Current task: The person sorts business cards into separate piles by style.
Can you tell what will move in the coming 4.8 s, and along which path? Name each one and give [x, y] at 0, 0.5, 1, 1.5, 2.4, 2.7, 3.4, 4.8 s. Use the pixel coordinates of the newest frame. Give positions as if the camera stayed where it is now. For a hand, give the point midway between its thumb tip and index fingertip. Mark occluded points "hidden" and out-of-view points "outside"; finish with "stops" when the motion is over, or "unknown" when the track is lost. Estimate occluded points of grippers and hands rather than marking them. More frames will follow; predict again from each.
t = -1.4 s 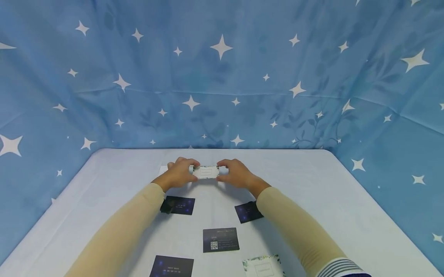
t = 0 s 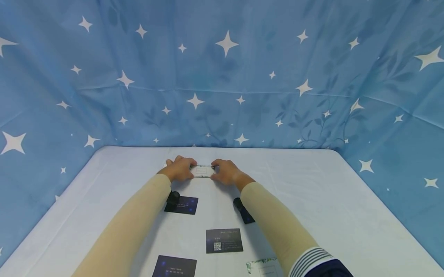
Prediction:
white floral-bordered business card: [266, 269] [266, 269] [266, 269] [266, 269] [265, 253] [264, 253] [264, 247] [204, 172]
left hand: [198, 171] [203, 169] [219, 186] [236, 224] [252, 252] [257, 257] [257, 253] [198, 171]
right hand: [214, 171] [215, 170] [237, 194] [254, 244] [266, 239] [276, 256] [275, 248] [216, 172]

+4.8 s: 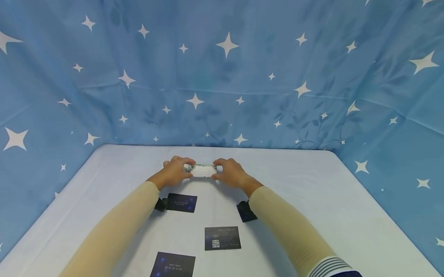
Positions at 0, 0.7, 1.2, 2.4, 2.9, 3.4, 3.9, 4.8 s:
dark blue business card: [181, 202] [181, 202] [181, 202] [181, 202] [179, 201] [188, 197] [219, 181] [230, 172]
left hand: [197, 170] [194, 169] [195, 170] [176, 199] [174, 202] [182, 197] [214, 181] [225, 172]
right hand: [215, 171] [212, 169] [212, 169] [195, 192] [190, 203] [200, 197] [230, 182] [240, 171]

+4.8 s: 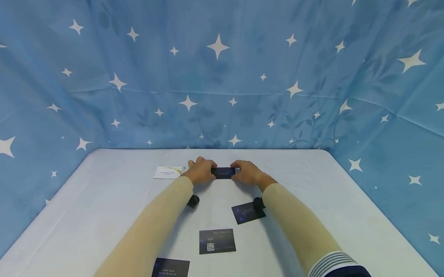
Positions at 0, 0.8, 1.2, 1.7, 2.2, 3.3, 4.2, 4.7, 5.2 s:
dark blue business card: [248, 212] [248, 212] [248, 212] [248, 212] [248, 212] [245, 208] [226, 172] stops
left hand: [220, 173] [219, 172] [219, 172] [229, 180] [238, 204] [238, 205] [223, 174] [220, 173] [219, 174]
right hand: [234, 172] [234, 171] [235, 171] [244, 183] [257, 210] [255, 207] [239, 173] [235, 173] [235, 173]

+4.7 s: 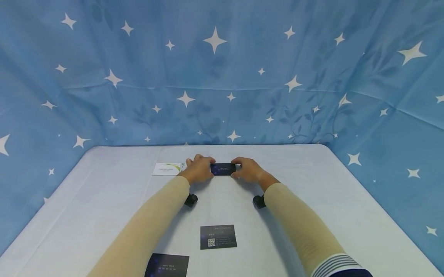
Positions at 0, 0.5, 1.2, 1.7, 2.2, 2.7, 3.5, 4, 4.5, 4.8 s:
dark business card with QR code: [219, 237] [219, 237] [219, 237] [219, 237] [219, 237] [218, 232] [220, 231] [222, 207] [224, 172] [223, 169]
left hand: [218, 169] [217, 170] [217, 169] [217, 182] [211, 230] [209, 234] [210, 232] [213, 209] [219, 175] [219, 170]
right hand: [234, 169] [234, 169] [234, 167] [239, 181] [233, 224] [232, 234] [232, 232] [235, 206] [236, 172] [236, 168]

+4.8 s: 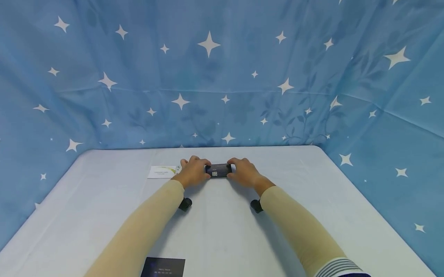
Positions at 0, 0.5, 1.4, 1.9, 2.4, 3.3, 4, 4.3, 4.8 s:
dark blue business card: [163, 269] [163, 269] [163, 269] [163, 269] [163, 269] [168, 257] [172, 253] [174, 247] [199, 212]
left hand: [214, 172] [213, 171] [213, 171] [200, 189] [177, 231] [165, 261] [169, 261] [171, 253] [187, 215]
right hand: [231, 169] [230, 170] [230, 169] [227, 179] [208, 215] [189, 253] [189, 255] [190, 251] [212, 212]

